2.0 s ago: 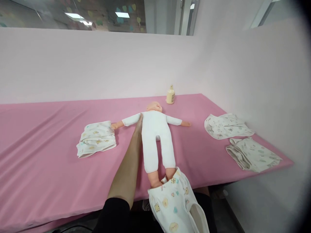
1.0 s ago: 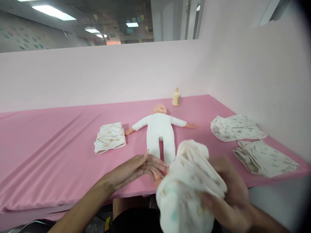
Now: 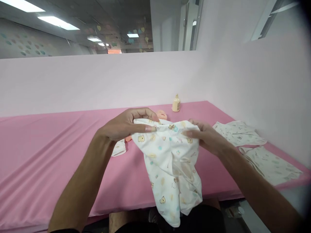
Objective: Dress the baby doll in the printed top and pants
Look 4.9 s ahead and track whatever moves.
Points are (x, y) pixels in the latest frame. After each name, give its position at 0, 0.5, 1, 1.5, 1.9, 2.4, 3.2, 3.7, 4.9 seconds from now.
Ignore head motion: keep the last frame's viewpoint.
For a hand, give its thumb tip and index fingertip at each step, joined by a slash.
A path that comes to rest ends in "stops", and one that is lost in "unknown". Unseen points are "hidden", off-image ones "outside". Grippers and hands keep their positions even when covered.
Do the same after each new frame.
white baby pants with yellow bear print: (171, 165) (172, 151) (169, 115) (174, 124) (178, 127) (167, 137) (173, 138) (192, 128) (186, 143)
left hand: (155, 130)/(156, 124) (160, 97)/(154, 94) (164, 78)/(162, 78) (171, 90)/(165, 87) (175, 96)/(171, 93) (164, 100)/(165, 95) (183, 104)/(183, 102) (192, 138)/(190, 124) (189, 133)/(178, 113)
right hand: (184, 135)/(184, 131) (193, 99)/(207, 103) (188, 86)/(195, 83) (187, 106)/(188, 99) (186, 107)/(197, 87) (187, 111)/(197, 115) (188, 118)/(192, 107) (218, 80)/(220, 71) (181, 157)/(178, 139)

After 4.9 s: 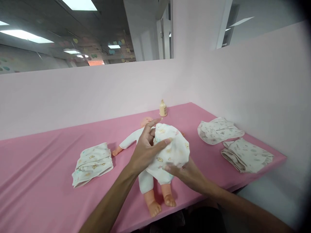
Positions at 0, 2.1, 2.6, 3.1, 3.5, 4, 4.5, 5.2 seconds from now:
white baby pants with yellow bear print: (170, 149) hidden (58, 208) stops
white printed baby wrap top: (219, 130) (219, 130) (217, 130) (213, 127) (198, 89) (188, 122) (142, 124) (144, 144)
right hand: (167, 165)/(163, 145) (203, 150)/(205, 142) (213, 133)/(210, 127) (210, 117)/(209, 118) (204, 49)/(209, 50) (200, 53)/(217, 60) (230, 73)/(228, 76) (157, 139)/(159, 130)

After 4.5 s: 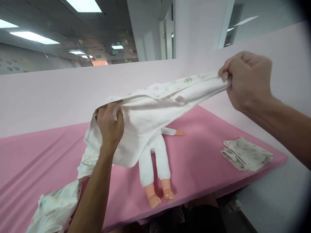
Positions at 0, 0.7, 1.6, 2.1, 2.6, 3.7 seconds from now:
white printed baby wrap top: (143, 120) (145, 140) (135, 171) (138, 174) (149, 157) (137, 155)
left hand: (120, 110)/(121, 103) (139, 134)/(139, 119) (98, 155)/(101, 155) (80, 161)/(81, 161) unknown
right hand: (227, 72)/(224, 75) (158, 136)/(160, 127) (160, 137)/(166, 141) (170, 121)/(178, 130) (178, 113)/(183, 121) (161, 114)/(164, 118)

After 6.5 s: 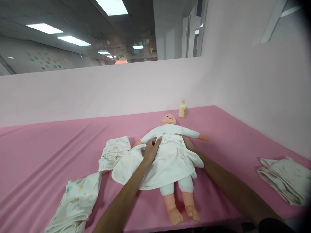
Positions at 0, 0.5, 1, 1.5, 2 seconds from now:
baby doll with white cloth body: (171, 133) (188, 130) (209, 126) (216, 128) (215, 131)
white printed baby wrap top: (160, 162) (157, 159) (149, 171) (162, 154) (166, 153)
left hand: (160, 138)/(158, 143) (156, 146)/(155, 149) (166, 154)/(162, 153) (184, 132)/(183, 135) (189, 138)/(188, 136)

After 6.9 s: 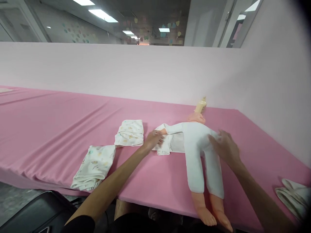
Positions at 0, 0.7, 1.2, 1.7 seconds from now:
left hand: (164, 133)/(163, 134) (160, 125)/(154, 129) (162, 116)/(158, 123) (175, 121)/(174, 127)
right hand: (208, 134)/(214, 130) (168, 128)/(167, 122) (169, 130)/(168, 127) (172, 126)/(170, 126)

